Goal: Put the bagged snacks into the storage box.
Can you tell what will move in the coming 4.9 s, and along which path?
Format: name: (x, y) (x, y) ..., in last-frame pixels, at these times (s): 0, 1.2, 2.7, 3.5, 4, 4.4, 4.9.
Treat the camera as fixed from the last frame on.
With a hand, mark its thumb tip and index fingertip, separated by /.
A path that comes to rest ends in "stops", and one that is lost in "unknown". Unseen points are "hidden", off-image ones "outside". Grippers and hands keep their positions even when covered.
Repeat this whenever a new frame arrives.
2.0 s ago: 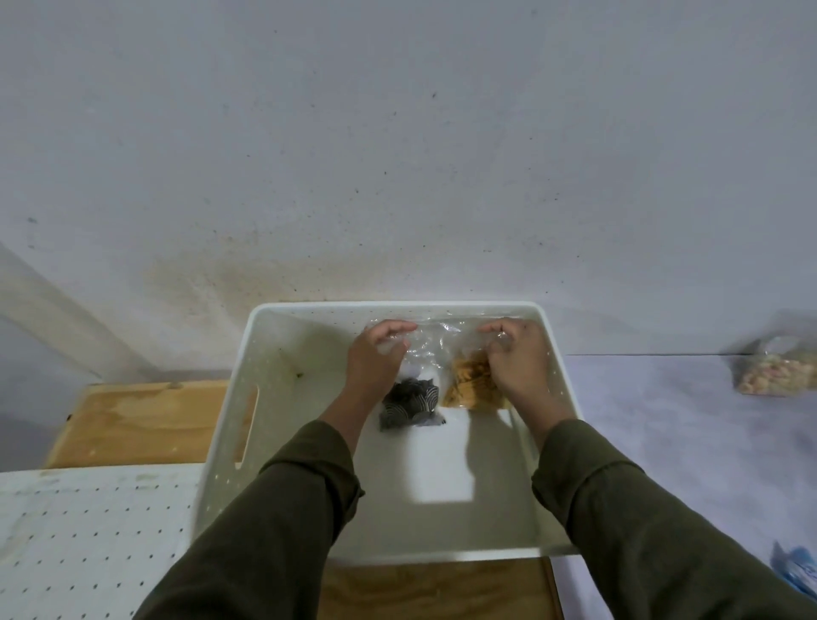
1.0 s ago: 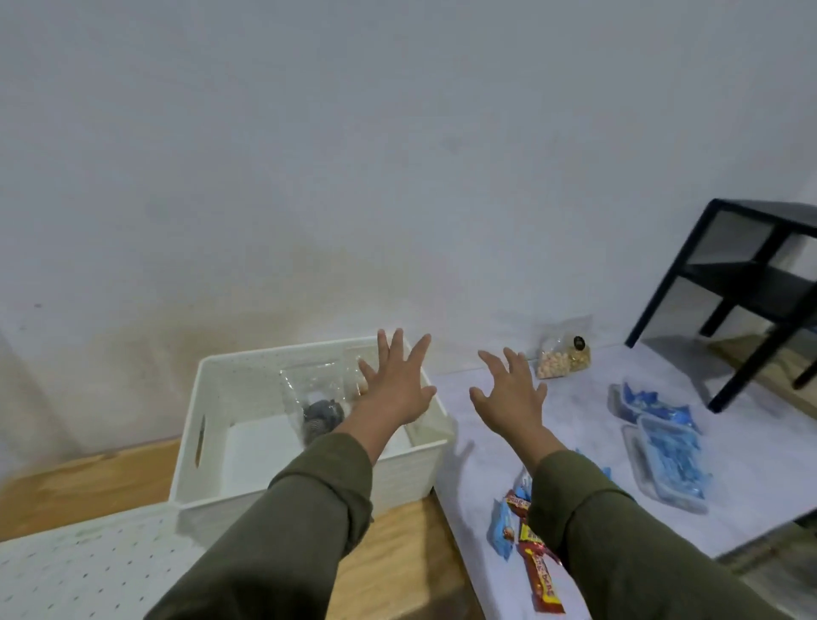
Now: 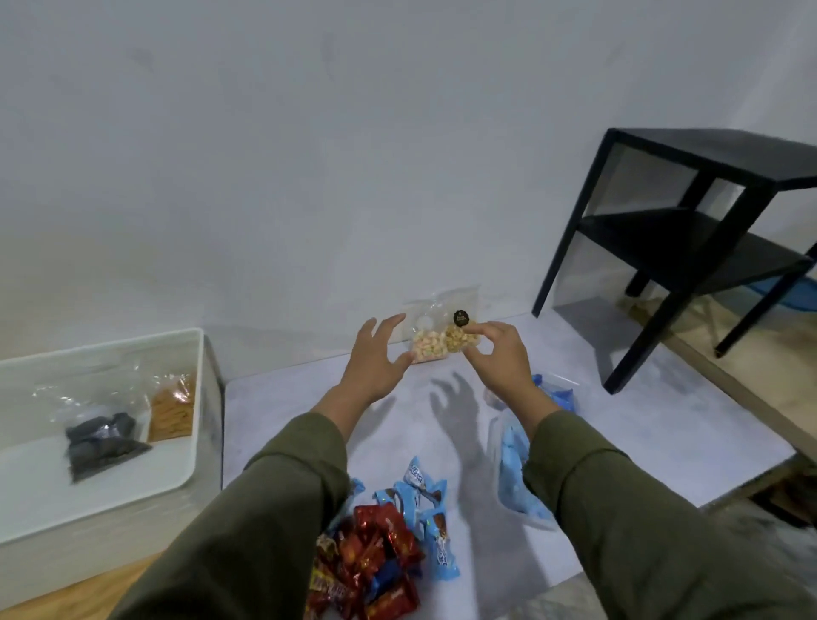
clear bag of pastel puffs: (428, 340) (436, 345) (56, 416) (105, 457) (113, 459) stops
bag of yellow snacks with black label: (460, 330) (461, 339) (140, 394) (152, 446) (164, 432) stops
left hand: (413, 350)/(401, 312) (433, 328)/(432, 306) (19, 383)/(6, 337) (76, 433)/(85, 402) (89, 427)/(93, 402) (64, 399)/(48, 360) (91, 433)/(88, 367)
right hand: (465, 348)/(462, 332) (465, 316)/(457, 307) (134, 355)/(109, 338) (152, 417)/(129, 409) (170, 401)/(154, 393) (115, 383)/(125, 342) (152, 435)/(176, 382)

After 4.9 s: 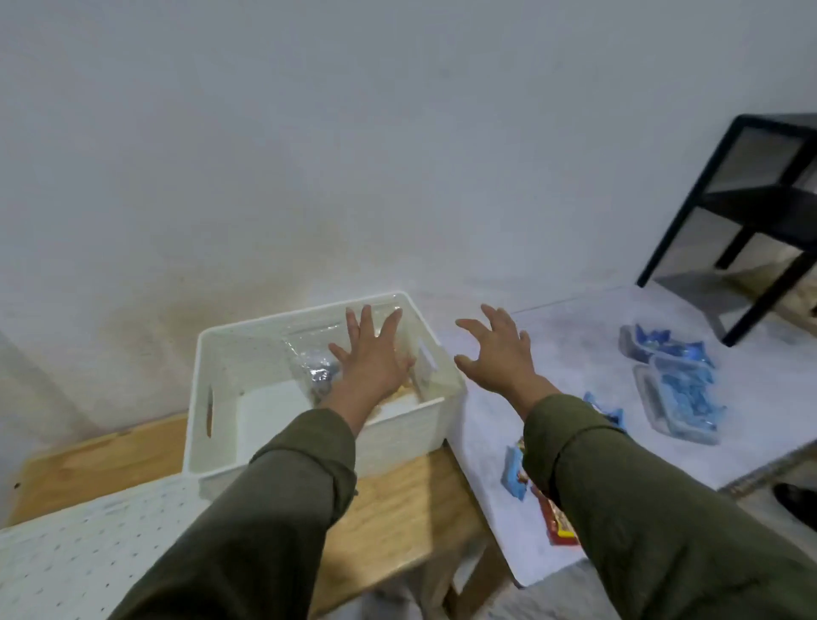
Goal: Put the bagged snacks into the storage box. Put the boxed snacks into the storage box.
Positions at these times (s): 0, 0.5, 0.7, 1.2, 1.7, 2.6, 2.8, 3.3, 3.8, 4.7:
clear tub of dark blue packets: (668, 346) (668, 346) (668, 346) (668, 346) (667, 340) (664, 334) (676, 322) (688, 385) (689, 384) (645, 324)
clear tub of light blue packets: (687, 398) (687, 398) (687, 398) (687, 398) (687, 398) (687, 398) (687, 398) (687, 398) (691, 427) (651, 372)
left hand: (409, 352)/(396, 306) (622, 370)/(609, 321) (692, 372)/(679, 326) (690, 353)/(670, 320) (683, 338)/(660, 331) (674, 333)/(649, 313) (686, 321)/(660, 302) (701, 378)/(672, 355) (701, 381)/(674, 358) (658, 321)/(621, 293)
right hand: (457, 352)/(459, 317) (677, 384)/(687, 347) (752, 379)/(758, 343) (736, 351)/(740, 325) (690, 341)/(691, 323) (672, 321)/(671, 308) (688, 309)/(692, 296) (710, 375)/(709, 360) (716, 388)/(706, 366) (669, 329)/(653, 298)

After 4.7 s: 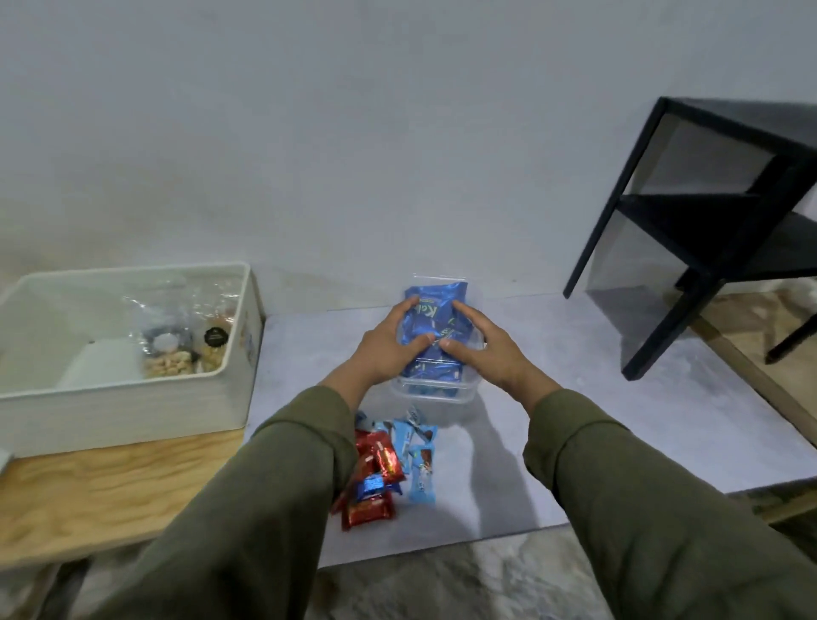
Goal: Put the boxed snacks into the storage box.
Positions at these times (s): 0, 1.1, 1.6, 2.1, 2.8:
clear tub of dark blue packets: (435, 332) outside (70, 337) (91, 340) (6, 341)
clear tub of light blue packets: (434, 387) (2, 371) (74, 386) (90, 386) (13, 382)
left hand: (434, 330)/(417, 293) outside (58, 340)/(54, 313) (79, 340)/(73, 316) (48, 326)/(42, 278)
right hand: (439, 341)/(451, 304) outside/(7, 275) (52, 346)/(85, 315) (75, 349)/(106, 319) (72, 326)/(86, 287)

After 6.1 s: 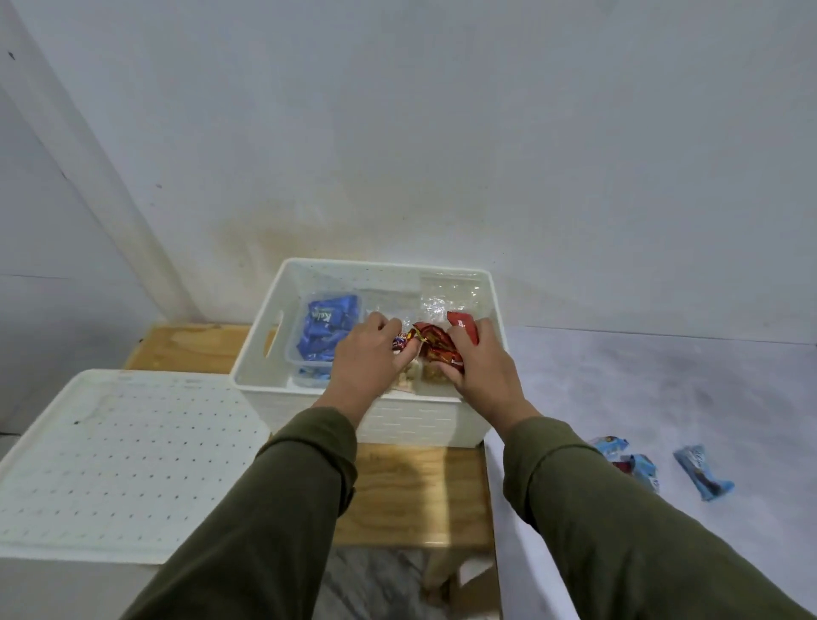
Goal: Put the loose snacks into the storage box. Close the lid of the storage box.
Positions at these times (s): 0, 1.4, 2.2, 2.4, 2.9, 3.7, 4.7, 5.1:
pile of red and blue wrapped snacks: (434, 340) (447, 386) (447, 386) (447, 386) (447, 386) (447, 386) hidden hidden
handful of red and blue candy bars: (613, 453) (613, 453) (577, 449) (580, 453) (587, 435) (419, 324) hidden hidden
handful of blue and red wrapped snacks: (702, 472) (702, 472) (614, 464) (608, 470) (609, 454) (448, 326) hidden hidden
left hand: (413, 335)/(394, 325) (677, 532)/(632, 450) (589, 482)/(569, 441) (576, 478)/(571, 453) (586, 457)/(581, 435) (418, 341)/(415, 317) (233, 456)/(194, 435) (179, 542)/(133, 522)
right hand: (433, 361)/(444, 324) (690, 520)/(689, 444) (625, 496)/(604, 447) (615, 482)/(615, 458) (624, 464)/(633, 446) (446, 334)/(459, 316) (295, 445)/(292, 391) (226, 529)/(227, 483)

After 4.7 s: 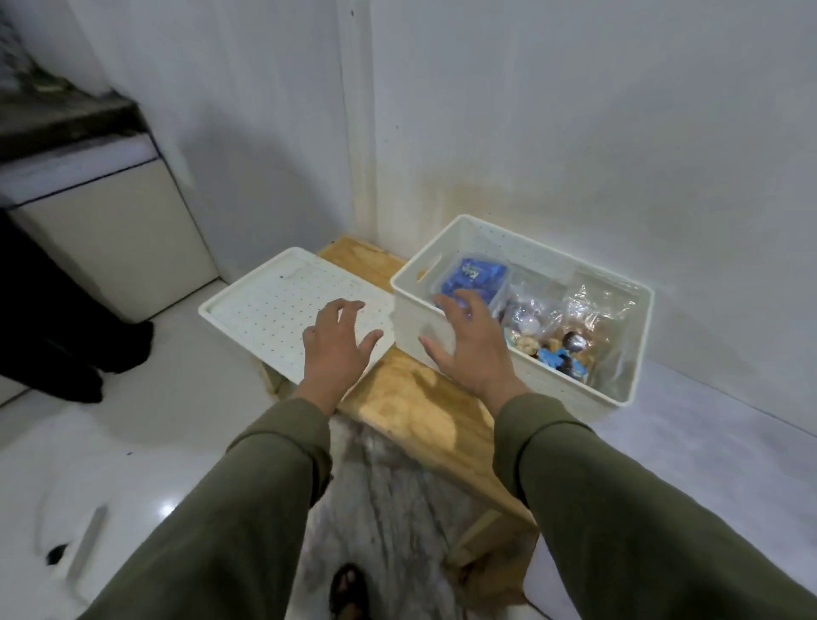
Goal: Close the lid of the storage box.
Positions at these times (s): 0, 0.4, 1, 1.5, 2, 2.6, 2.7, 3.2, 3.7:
white perforated lid: (294, 311) (294, 311) (324, 324) (310, 334) (279, 329) (322, 269) (349, 263) (474, 284) (495, 294)
left hand: (377, 327)/(359, 301) (317, 372)/(298, 345) (309, 364)/(288, 343) (280, 385)/(262, 356) (246, 386)/(215, 359) (327, 361)/(254, 328) (355, 354)/(285, 317) (497, 358)/(441, 315) (566, 360)/(517, 332)
right hand: (423, 337)/(435, 300) (348, 380)/(359, 352) (327, 373)/(349, 354) (304, 391)/(334, 366) (278, 395)/(319, 349) (367, 372)/(409, 301) (393, 367)/(438, 297) (533, 376)/(582, 323) (598, 375)/(624, 325)

